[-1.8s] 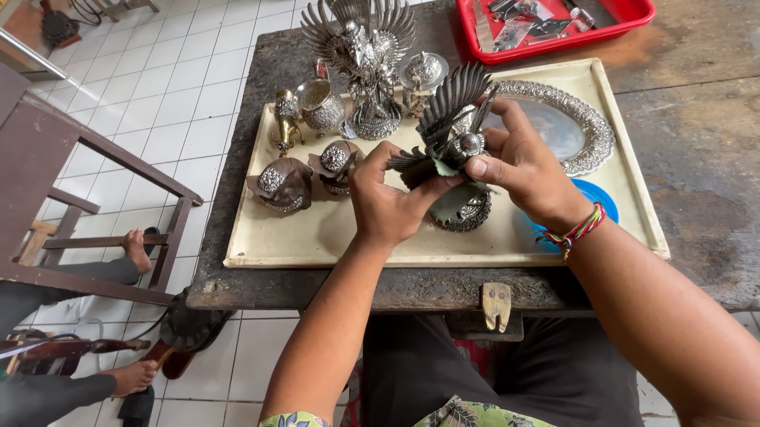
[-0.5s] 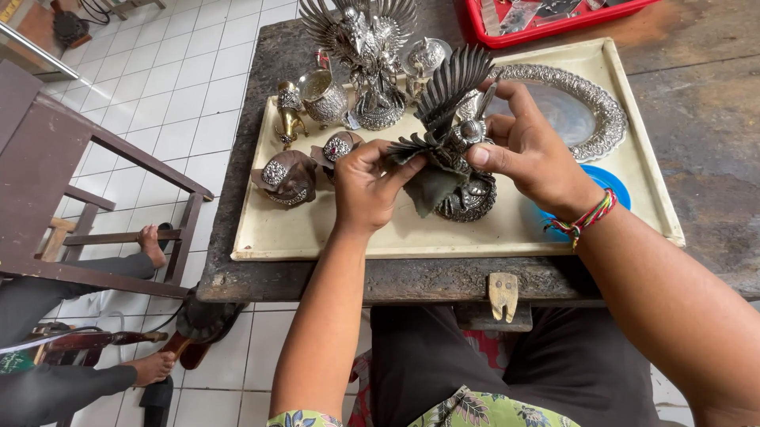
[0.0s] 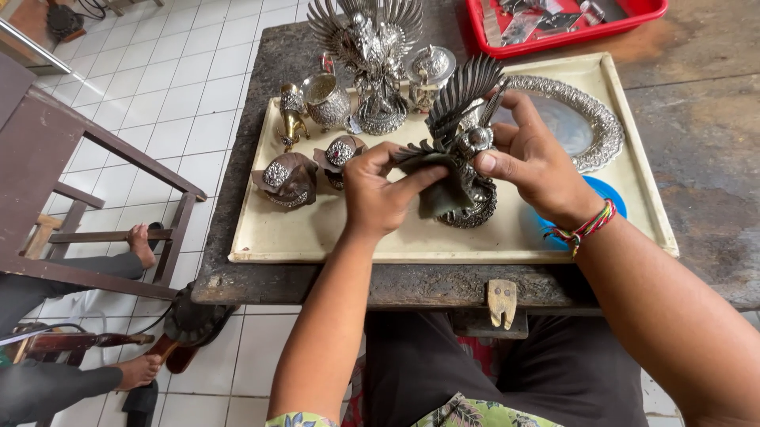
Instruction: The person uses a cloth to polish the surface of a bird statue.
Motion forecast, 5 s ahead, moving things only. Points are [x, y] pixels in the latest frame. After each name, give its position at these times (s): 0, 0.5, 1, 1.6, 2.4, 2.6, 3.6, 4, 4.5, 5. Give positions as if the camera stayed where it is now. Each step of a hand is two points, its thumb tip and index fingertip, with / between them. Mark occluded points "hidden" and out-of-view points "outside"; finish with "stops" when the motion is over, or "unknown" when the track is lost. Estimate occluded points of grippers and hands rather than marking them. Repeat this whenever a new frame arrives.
green polishing cloth: [442, 190] [449, 186] [423, 194] [445, 187] [454, 181] [449, 188] [449, 180] [452, 183] [461, 191] [425, 237]
left hand: [439, 169]/[423, 163] [443, 163]/[422, 161] [428, 167]/[421, 162] [439, 164]/[422, 164] [445, 163]/[425, 163] [447, 168]/[425, 166] [457, 171]/[442, 172] [453, 166]/[439, 158] [465, 167]/[434, 174] [422, 202]/[408, 158]

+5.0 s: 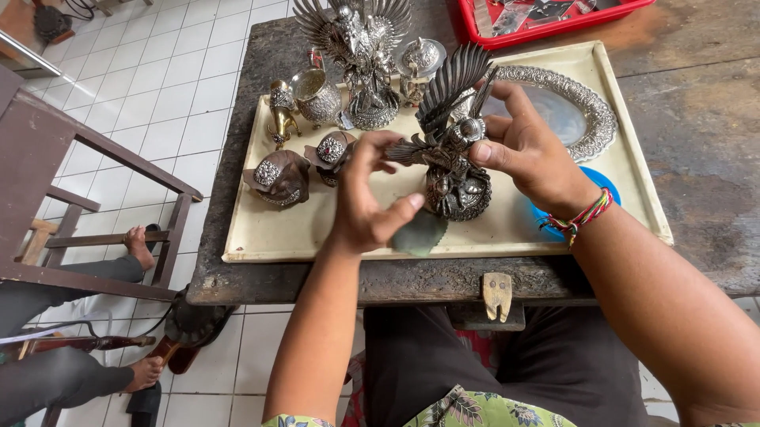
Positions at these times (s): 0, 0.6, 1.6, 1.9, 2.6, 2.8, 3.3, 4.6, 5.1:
silver winged bird statue: [454, 142] [452, 145] [452, 140] [452, 136] [453, 135] [453, 134] [447, 140] [457, 128] [455, 124]
green polishing cloth: [418, 232] [420, 213] [439, 175] [433, 173] [444, 165] [435, 171] [430, 177] [444, 179] [433, 170]
left hand: [413, 197]/[399, 153] [404, 197]/[402, 194] [436, 160]/[415, 152] [434, 156]/[416, 158] [440, 152]/[417, 159] [428, 159]/[414, 164] [423, 162]/[410, 171] [442, 154]/[433, 165] [442, 151]/[426, 167]
right hand: [474, 149]/[476, 98] [464, 151]/[466, 84] [465, 147]/[462, 84] [468, 145]/[464, 83] [473, 141]/[466, 83] [474, 143]/[465, 84] [472, 140]/[460, 95] [469, 123]/[461, 95] [465, 120]/[444, 120]

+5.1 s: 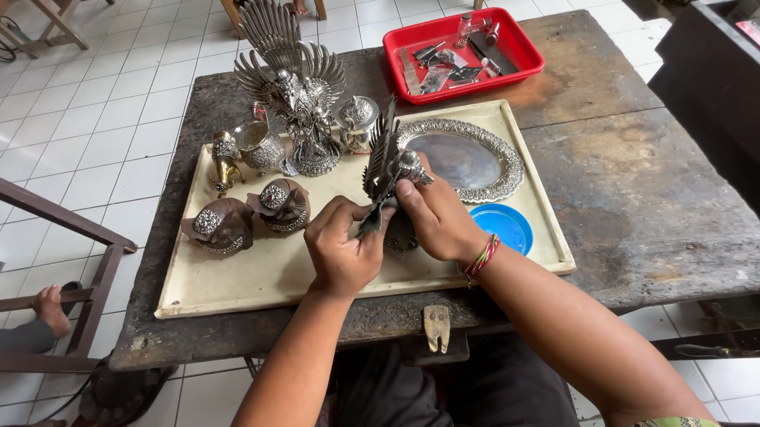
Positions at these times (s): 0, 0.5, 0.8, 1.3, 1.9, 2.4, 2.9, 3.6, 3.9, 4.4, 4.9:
green polishing cloth: [378, 221] [390, 220] [374, 223] [385, 224] [387, 212] [390, 213] [388, 213] [386, 219] [387, 220] [389, 218] [394, 216]
left hand: [385, 203]/[371, 218] [384, 198]/[372, 215] [375, 206]/[374, 215] [393, 223]/[381, 212] [365, 209]/[372, 216] [369, 203]/[371, 220] [370, 202]/[374, 215] [370, 209]/[376, 216] [366, 207]/[378, 215] [364, 210]/[377, 214] [379, 198]/[380, 194]
right hand: [404, 175]/[386, 173] [415, 168]/[386, 173] [411, 165]/[388, 159] [393, 191]/[388, 169] [401, 189]/[385, 189] [406, 191]/[385, 182] [417, 176]/[395, 186] [411, 170]/[386, 146] [413, 171]/[388, 160] [417, 166]/[390, 172] [415, 165]/[385, 178]

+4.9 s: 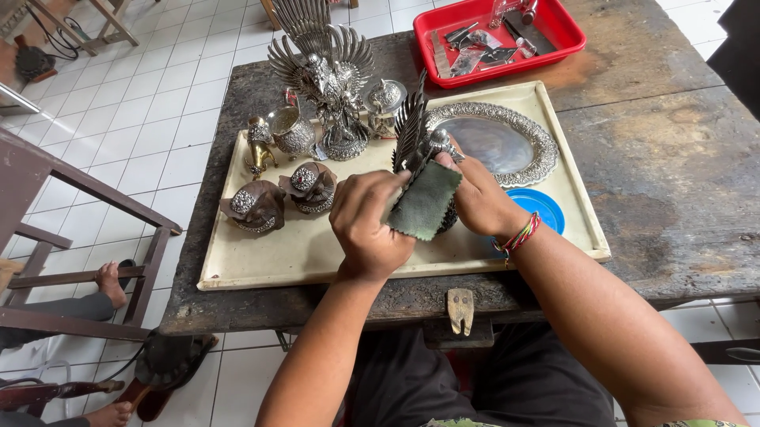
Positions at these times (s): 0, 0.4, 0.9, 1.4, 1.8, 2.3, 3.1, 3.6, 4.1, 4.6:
green polishing cloth: [423, 202] [424, 201] [402, 202] [416, 197] [418, 195] [413, 199] [399, 213] [405, 203] [402, 190] [392, 191]
left hand: [408, 183]/[409, 179] [408, 181]/[406, 189] [392, 175]/[388, 186] [402, 172]/[400, 178] [400, 173]/[401, 179] [406, 184]/[402, 181] [392, 198]/[393, 194] [398, 194]/[396, 190] [404, 179]/[397, 177] [406, 175]/[390, 182]
right hand: [446, 151]/[415, 164] [445, 147]/[415, 144] [434, 166]/[423, 136] [434, 163]/[417, 134] [432, 168]/[413, 159] [411, 211]/[408, 161] [412, 211]/[422, 164] [420, 207]/[424, 157] [418, 209]/[420, 151] [416, 211]/[420, 159]

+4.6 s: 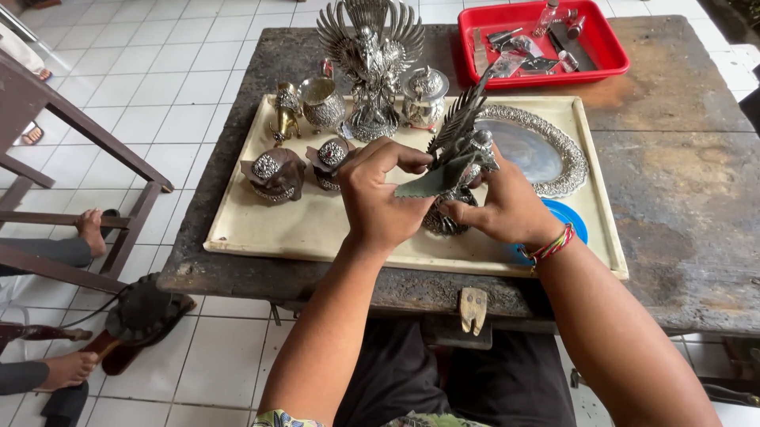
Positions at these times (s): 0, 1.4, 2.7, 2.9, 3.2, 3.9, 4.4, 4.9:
green polishing cloth: [430, 181] [448, 172] [449, 186] [417, 203] [431, 252] [587, 187] [543, 210] [535, 217]
left hand: [447, 167]/[430, 172] [472, 162]/[372, 110] [458, 166]/[359, 119] [432, 191]/[373, 158] [450, 256]/[443, 249] [424, 218]/[416, 208] [456, 217]/[417, 154] [476, 219]/[446, 177]
right hand: [443, 206]/[456, 154] [448, 203]/[458, 160] [450, 200]/[460, 139] [445, 197]/[469, 129] [527, 235]/[558, 177] [579, 212]/[576, 213] [517, 248]/[522, 221] [525, 242]/[521, 234]

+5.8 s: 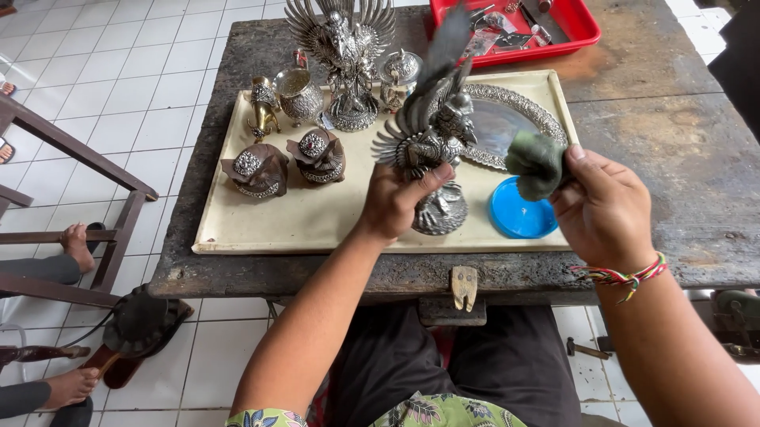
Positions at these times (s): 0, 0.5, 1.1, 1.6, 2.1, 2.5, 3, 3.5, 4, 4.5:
silver winged bird statue: [433, 133] [390, 66] [336, 95] [326, 88] [323, 94] [350, 117] [367, 116] [343, 123] [341, 116] [337, 108]
green polishing cloth: [536, 164] [552, 137] [455, 128] [418, 152] [417, 158] [431, 143] [433, 148] [435, 153] [437, 151] [438, 143]
left hand: [446, 169]/[448, 158] [469, 127]/[466, 112] [383, 116]/[410, 107] [394, 123]/[402, 116] [390, 118]/[399, 118] [420, 155]/[413, 133] [422, 149]/[407, 130] [413, 147]/[405, 128] [423, 147]/[420, 124] [414, 149]/[402, 116]
right hand: [573, 152]/[558, 164] [607, 139]/[554, 109] [459, 194]/[457, 168] [429, 223]/[424, 165] [448, 201]/[432, 175] [461, 184]/[442, 162] [444, 193]/[424, 163] [439, 238]/[425, 190] [455, 201]/[453, 158] [456, 201]/[447, 162]

